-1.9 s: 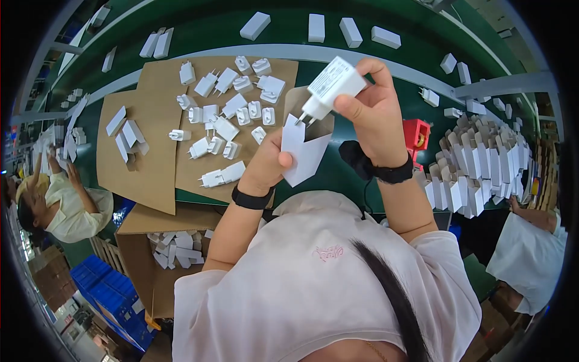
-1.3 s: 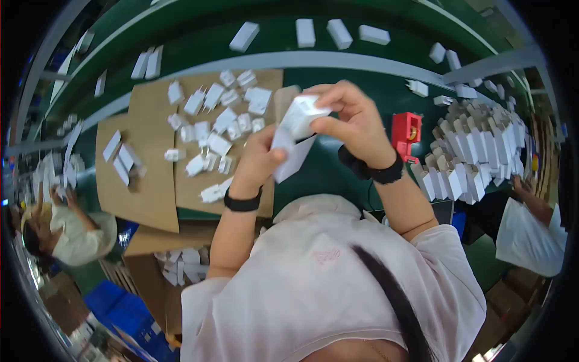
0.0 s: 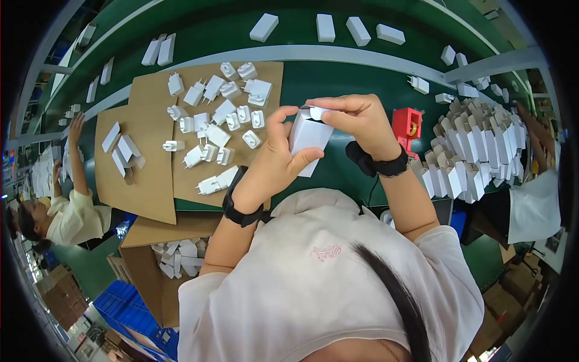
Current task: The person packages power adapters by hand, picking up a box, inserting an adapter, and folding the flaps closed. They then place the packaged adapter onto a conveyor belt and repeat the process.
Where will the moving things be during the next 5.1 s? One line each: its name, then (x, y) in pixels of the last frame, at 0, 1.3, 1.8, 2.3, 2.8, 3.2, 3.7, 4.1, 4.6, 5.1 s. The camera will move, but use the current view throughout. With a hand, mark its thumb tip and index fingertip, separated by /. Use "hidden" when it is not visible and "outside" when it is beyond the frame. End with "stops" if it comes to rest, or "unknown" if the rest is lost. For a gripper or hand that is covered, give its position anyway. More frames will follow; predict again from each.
small white box: (309, 138) (298, 128) (331, 47) (326, 29) stops
small white box: (129, 149) (129, 149) (129, 149) (131, 145) (150, 128) stops
small white box: (166, 50) (166, 50) (166, 50) (166, 50) (160, 30) (117, 22) (181, 74) (250, 108) (272, 110) (283, 112)
left hand: (322, 153)/(293, 111) (318, 139)/(281, 99) (182, 118)/(169, 113) (136, 140)/(123, 146) (153, 124)/(134, 119) (146, 123)/(130, 119) (237, 86)/(206, 65) (277, 109)/(263, 87) (303, 137)/(260, 92) (301, 132)/(269, 96)
right hand: (327, 115)/(315, 105) (318, 114)/(304, 100) (339, 31)/(338, 27) (268, 46)/(264, 33) (190, 53)/(188, 44) (218, 48)/(203, 35) (255, 132)/(254, 58) (282, 101)/(277, 88) (294, 97)/(280, 88) (297, 102)/(287, 92)

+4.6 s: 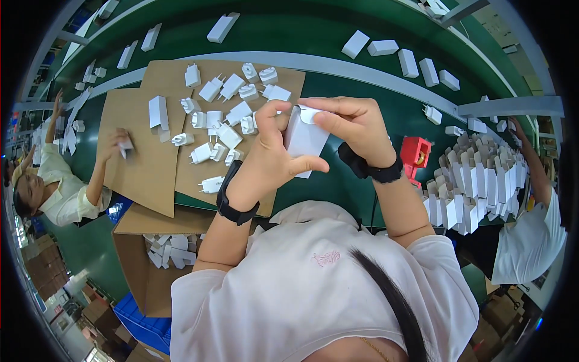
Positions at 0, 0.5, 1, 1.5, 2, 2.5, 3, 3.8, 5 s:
small white box: (158, 115) (158, 115) (158, 115) (158, 115) (150, 96) (238, 155) (336, 163) (338, 176) (357, 181)
small white box: (306, 136) (310, 134) (321, 57) (404, 77) stops
white power adapter: (268, 75) (268, 75) (268, 75) (268, 75) (325, 59) (396, 131) (454, 205) (397, 184) (369, 165)
left hand: (321, 157)/(286, 106) (318, 151)/(293, 110) (269, 115)/(245, 91) (146, 117)/(133, 119) (133, 92)/(140, 87) (219, 149)/(244, 134) (290, 149)/(335, 145) (344, 199)/(328, 169) (360, 192)/(344, 142)
right hand: (319, 117)/(307, 107) (321, 122)/(312, 110) (340, 46)/(336, 43) (281, 80)/(267, 60) (329, 67)/(326, 45) (392, 130)/(383, 101) (449, 199)/(450, 152) (384, 190)/(411, 166) (394, 185)/(385, 137)

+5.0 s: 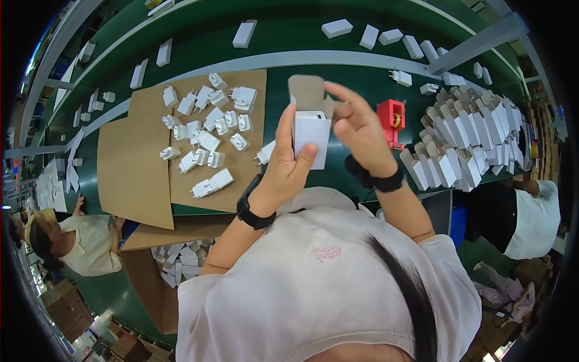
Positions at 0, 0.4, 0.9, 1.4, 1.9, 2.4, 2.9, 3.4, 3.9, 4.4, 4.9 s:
small white box: (310, 138) (295, 147) (295, 142) (280, 166) (288, 152) (326, 30) (345, 31) stops
large brown cardboard carton: (170, 271) (170, 271) (170, 271) (170, 271) (170, 271) (170, 271) (170, 271) (197, 280) (170, 283) (69, 252) (69, 252)
small white box: (165, 52) (165, 52) (165, 52) (165, 52) (165, 52) (165, 52) (165, 52) (165, 52) (165, 52) (165, 52) (218, 32)
left hand: (316, 147)/(290, 106) (313, 151)/(284, 120) (305, 174)/(266, 146) (299, 182)/(259, 150) (303, 170)/(266, 130) (133, 201)/(115, 190) outside (240, 309)/(240, 323) (199, 332)/(193, 336) (205, 112)/(201, 111) (226, 36)/(215, 32)
right hand: (340, 126)/(324, 88) (309, 120)/(294, 112) (302, 129)/(288, 123) (292, 151)/(278, 143) (299, 156)/(285, 135) (327, 38)/(333, 31) (255, 86)/(242, 69) (256, 240)/(233, 225) (244, 255)/(229, 250) (285, 76)/(276, 64) (308, 73)/(311, 65)

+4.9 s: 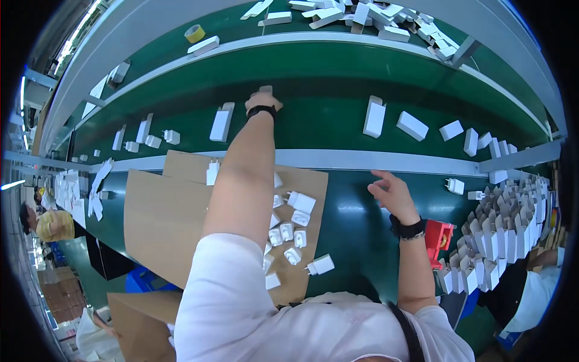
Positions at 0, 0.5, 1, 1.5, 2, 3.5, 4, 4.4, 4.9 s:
small white box: (265, 94) (247, 137) (310, 235) (369, 245) (376, 230) (372, 226) (372, 226) (369, 223) (376, 247)
small white box: (375, 118) (384, 117) (383, 218) (417, 284) (424, 280) (407, 321) (407, 300) (424, 146) (424, 146)
left hand: (276, 105)/(263, 96) (301, 169)/(222, 104) (346, 253)/(297, 227) (395, 259)/(361, 228) (391, 253)/(385, 228) (392, 300)/(386, 274) (388, 278)/(378, 251) (376, 232)/(360, 204) (387, 251)/(373, 228)
right hand: (372, 188)/(374, 174) (381, 119)/(400, 102) (368, 227)/(408, 188) (403, 276)/(423, 256) (422, 259)/(423, 252) (407, 287)/(401, 274) (394, 274)/(391, 258) (417, 134)/(422, 126) (385, 240)/(379, 231)

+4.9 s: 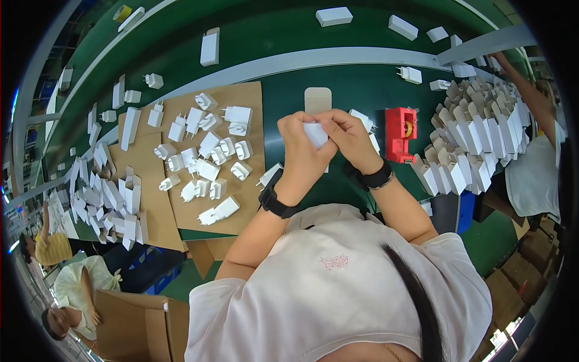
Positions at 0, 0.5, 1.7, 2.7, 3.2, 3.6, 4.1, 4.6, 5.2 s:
small white box: (316, 134) (313, 157) (269, 34) (282, 31) stops
small white box: (210, 47) (210, 47) (210, 47) (251, 129) (278, 166) (286, 158) (290, 149) (293, 150) (350, 35)
left hand: (334, 139)/(306, 113) (322, 162)/(296, 139) (246, 140)/(213, 126) (255, 127)/(223, 103) (305, 186)/(251, 156) (295, 178)/(254, 160) (294, 173)/(256, 153) (294, 172)/(262, 147) (212, 173)/(190, 159)
right hand: (323, 123)/(315, 116) (325, 146)/(315, 132) (261, 34)/(272, 13) (255, 153)/(249, 91) (279, 172)/(270, 155) (291, 163)/(272, 150) (293, 156)/(275, 145) (289, 167)/(271, 155) (351, 27)/(351, 22)

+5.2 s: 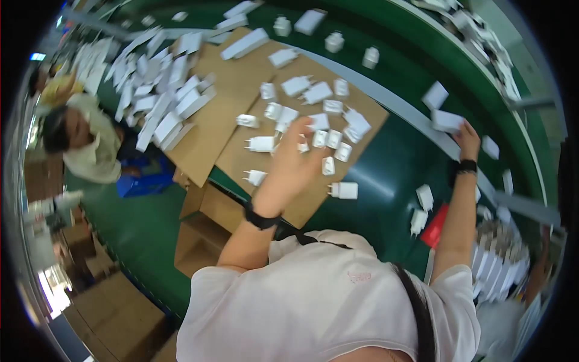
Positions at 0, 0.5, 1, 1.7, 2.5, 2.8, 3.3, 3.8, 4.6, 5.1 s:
small white box: (447, 121) (459, 125) stops
small white box: (190, 100) (182, 97) (294, 119) (351, 161) (367, 167) (375, 175) (381, 178) (372, 171) (444, 151) (482, 140)
white power adapter: (341, 87) (341, 87) (383, 98) (394, 149) hidden hidden hidden hidden hidden hidden
white power adapter: (371, 58) (371, 58) (371, 58) (371, 58) (371, 58) (371, 58) (371, 58) (371, 58) (423, 86) (433, 165)
small white box: hidden hidden (163, 142) (163, 142) (163, 142) (163, 142) (163, 142) (163, 142) (167, 134) (327, 166)
left hand: (320, 150)/(305, 122) (179, 107)/(174, 103) (305, 133)/(275, 104) (356, 175)/(344, 153) (383, 186)/(363, 143) (389, 192)/(377, 155) (385, 193)/(380, 159) (373, 193)/(357, 142) (169, 148)/(154, 135) (313, 165)/(293, 116)
right hand: (461, 122)/(461, 118) (351, 105)/(349, 77) (377, 111)/(388, 87) (392, 163)/(406, 136) (382, 175)/(383, 156) (390, 175)/(385, 167) (403, 174)/(399, 158) (392, 170)/(393, 151) (423, 82)/(425, 78) (441, 167)/(434, 160)

